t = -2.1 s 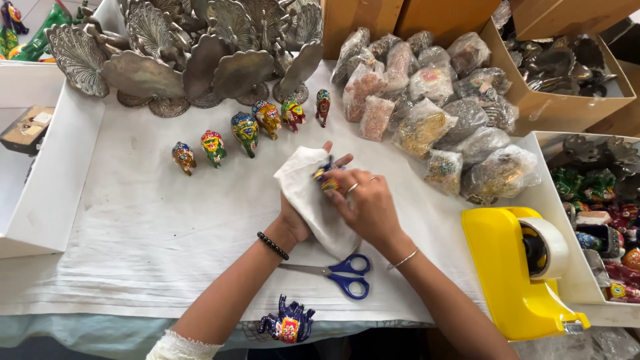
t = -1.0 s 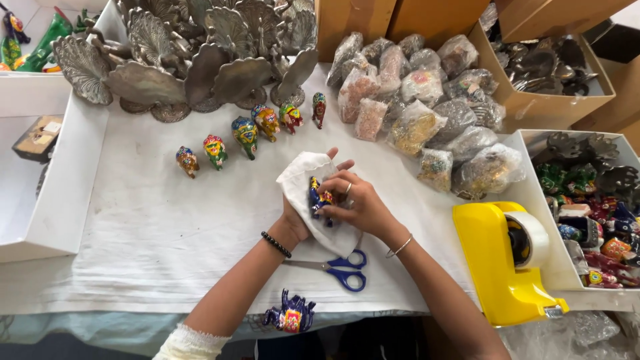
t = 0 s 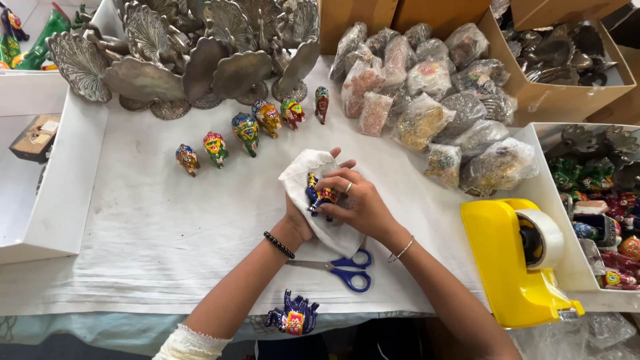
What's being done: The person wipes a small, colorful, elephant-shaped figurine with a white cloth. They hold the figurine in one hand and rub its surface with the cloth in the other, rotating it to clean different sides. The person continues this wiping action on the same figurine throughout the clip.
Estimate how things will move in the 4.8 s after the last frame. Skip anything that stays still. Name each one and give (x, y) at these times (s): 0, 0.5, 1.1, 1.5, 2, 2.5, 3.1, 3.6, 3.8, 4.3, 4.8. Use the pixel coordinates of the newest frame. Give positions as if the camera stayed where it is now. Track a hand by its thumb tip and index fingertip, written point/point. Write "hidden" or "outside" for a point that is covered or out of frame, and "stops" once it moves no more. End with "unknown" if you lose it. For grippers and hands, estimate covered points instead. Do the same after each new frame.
blue painted elephant figurine: (321, 196) (329, 188) (316, 214) (314, 211) (324, 218) (321, 200) (323, 194) (325, 206) (322, 211) (327, 201) (326, 208)
left hand: (301, 159)/(340, 151) (304, 158)/(342, 148) (297, 157)/(340, 148) (300, 156)/(339, 146) (300, 155)/(345, 148) (295, 157)/(338, 148) (301, 160)/(342, 149) (302, 159)/(348, 150) (297, 154)/(342, 148) (316, 165)/(354, 161) (292, 156)/(340, 144)
right hand: (320, 212)/(319, 188) (332, 208)/(327, 184) (324, 220)/(316, 194) (325, 219)/(312, 190) (337, 221)/(316, 206) (342, 203)/(315, 180) (340, 208)/(317, 199) (329, 220)/(321, 208) (335, 239)/(329, 234) (326, 226)/(316, 217) (336, 229)/(324, 204)

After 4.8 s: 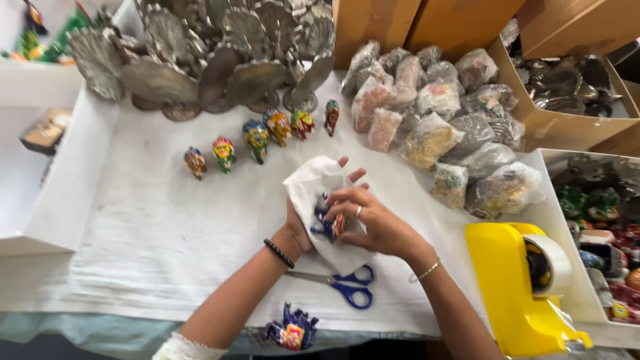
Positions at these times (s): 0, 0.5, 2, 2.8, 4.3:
blue painted elephant figurine: (331, 221) (328, 214) (339, 182) (328, 181) (318, 211)
left hand: (301, 168)/(349, 159) (302, 168)/(348, 162) (302, 162)/(346, 157) (296, 163)/(336, 149) (299, 163)/(343, 153)
right hand: (340, 243)/(330, 217) (333, 233)/(332, 204) (343, 203)/(349, 173) (346, 198)/(353, 192) (334, 223)/(330, 200)

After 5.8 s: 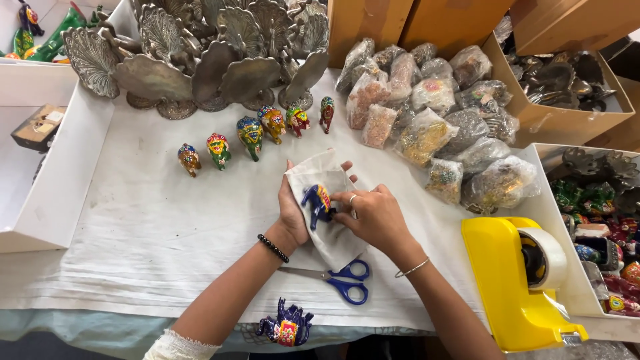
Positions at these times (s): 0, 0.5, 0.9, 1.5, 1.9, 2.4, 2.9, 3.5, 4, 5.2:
blue painted elephant figurine: (319, 203) (318, 219) (324, 206) (329, 189) (338, 178) (331, 192) (314, 211) (324, 195) (329, 190) (319, 207)
white wiping cloth: (325, 201) (326, 204) (331, 215) (328, 211) (331, 210) (323, 204) (328, 201) (331, 217) (336, 217) (329, 210)
left hand: (286, 158)/(333, 149) (300, 161)/(341, 156) (308, 165)/(350, 170) (297, 160)/(346, 160) (301, 156)/(347, 153) (290, 152)/(336, 146) (300, 155)/(343, 153) (314, 163)/(350, 161) (316, 166)/(350, 160) (303, 160)/(343, 157)
right hand: (333, 220)/(331, 198) (330, 227)/(322, 198) (335, 212)/(336, 184) (324, 209)/(337, 185) (333, 195)/(347, 181) (334, 200)/(350, 186) (321, 220)/(331, 202) (323, 216)/(332, 191) (330, 212)/(338, 186) (325, 225)/(339, 211)

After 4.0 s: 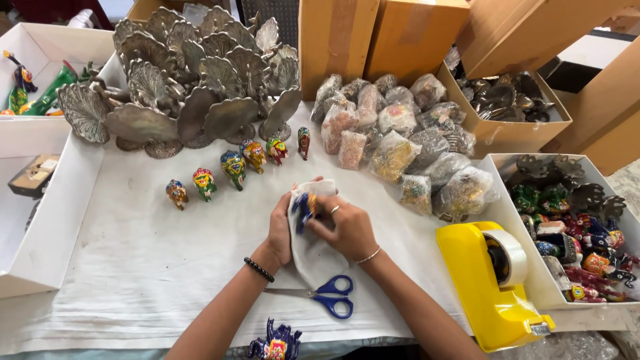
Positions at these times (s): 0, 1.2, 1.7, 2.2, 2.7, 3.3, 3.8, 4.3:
blue painted elephant figurine: (305, 208) (298, 225) (303, 232) (304, 212) (304, 223) (314, 209) (316, 205) (310, 212)
white wiping cloth: (314, 233) (307, 226) (308, 227) (308, 235) (310, 237) (309, 230) (302, 223) (299, 224)
left hand: (292, 186)/(324, 179) (279, 181)/(317, 176) (278, 182)/(316, 174) (289, 185)/(322, 178) (289, 185)/(326, 181) (270, 180)/(318, 174) (269, 180)/(318, 173) (260, 178)/(307, 167)
right hand: (308, 228)/(314, 204) (305, 242)/(318, 227) (310, 247)/(308, 221) (312, 227)/(311, 199) (314, 241)/(310, 213) (313, 224)/(328, 209) (315, 216)/(330, 199) (309, 223)/(326, 204)

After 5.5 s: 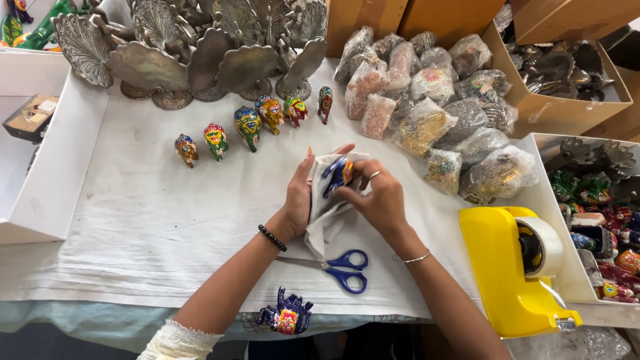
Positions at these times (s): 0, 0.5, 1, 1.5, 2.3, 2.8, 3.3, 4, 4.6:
blue painted elephant figurine: (339, 173) (338, 174) (345, 169) (346, 170) (319, 201) (319, 199) (337, 174) (324, 186) (315, 200)
white wiping cloth: (327, 202) (327, 205) (331, 207) (329, 209) (326, 215) (326, 216) (325, 212) (324, 217) (323, 219)
left hand: (306, 148)/(353, 146) (301, 147)/(353, 147) (300, 147)/(351, 145) (299, 149)/(348, 145) (296, 149)/(343, 146) (293, 150)/(339, 143) (298, 152)/(337, 144) (298, 152)/(341, 146) (285, 151)/(337, 146)
right hand: (334, 195)/(349, 173) (332, 192)/(348, 169) (339, 186)/(356, 165) (342, 185)/(359, 163) (324, 219)/(329, 192) (324, 213)/(330, 184) (335, 191)/(346, 162) (328, 200)/(337, 165) (312, 219)/(315, 184)

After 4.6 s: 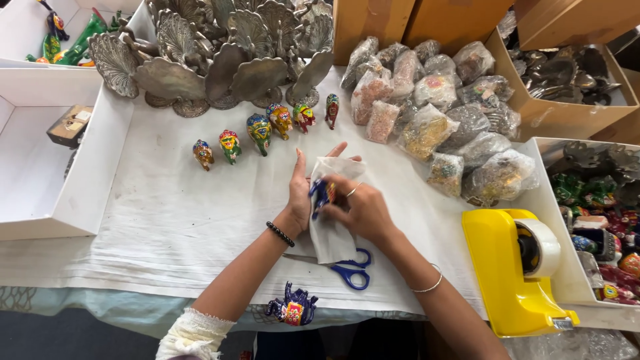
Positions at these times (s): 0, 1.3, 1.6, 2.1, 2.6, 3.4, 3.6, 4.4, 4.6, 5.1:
blue painted elephant figurine: (323, 195) (336, 174) (334, 195) (351, 178) (341, 172) (323, 193) (336, 187) (322, 193) (345, 169) (352, 169)
white wiping cloth: (331, 214) (330, 213) (330, 217) (331, 205) (326, 197) (321, 198) (323, 197) (327, 197) (325, 199) (330, 196)
left hand: (295, 148)/(345, 143) (295, 148)/(344, 141) (302, 145)/(351, 144) (325, 158)/(361, 172) (321, 155)/(356, 158) (319, 151)/(358, 155) (310, 149)/(350, 149) (313, 151)/(352, 156) (321, 154)/(356, 155) (319, 152)/(362, 160)
right hand: (321, 214)/(324, 180) (328, 191)/(338, 167) (327, 207)/(340, 172) (340, 187)/(359, 158) (334, 191)/(361, 155) (320, 219)/(324, 191) (336, 191)/(348, 169) (319, 223)/(326, 194) (333, 196)/(338, 172) (341, 190)/(356, 169)

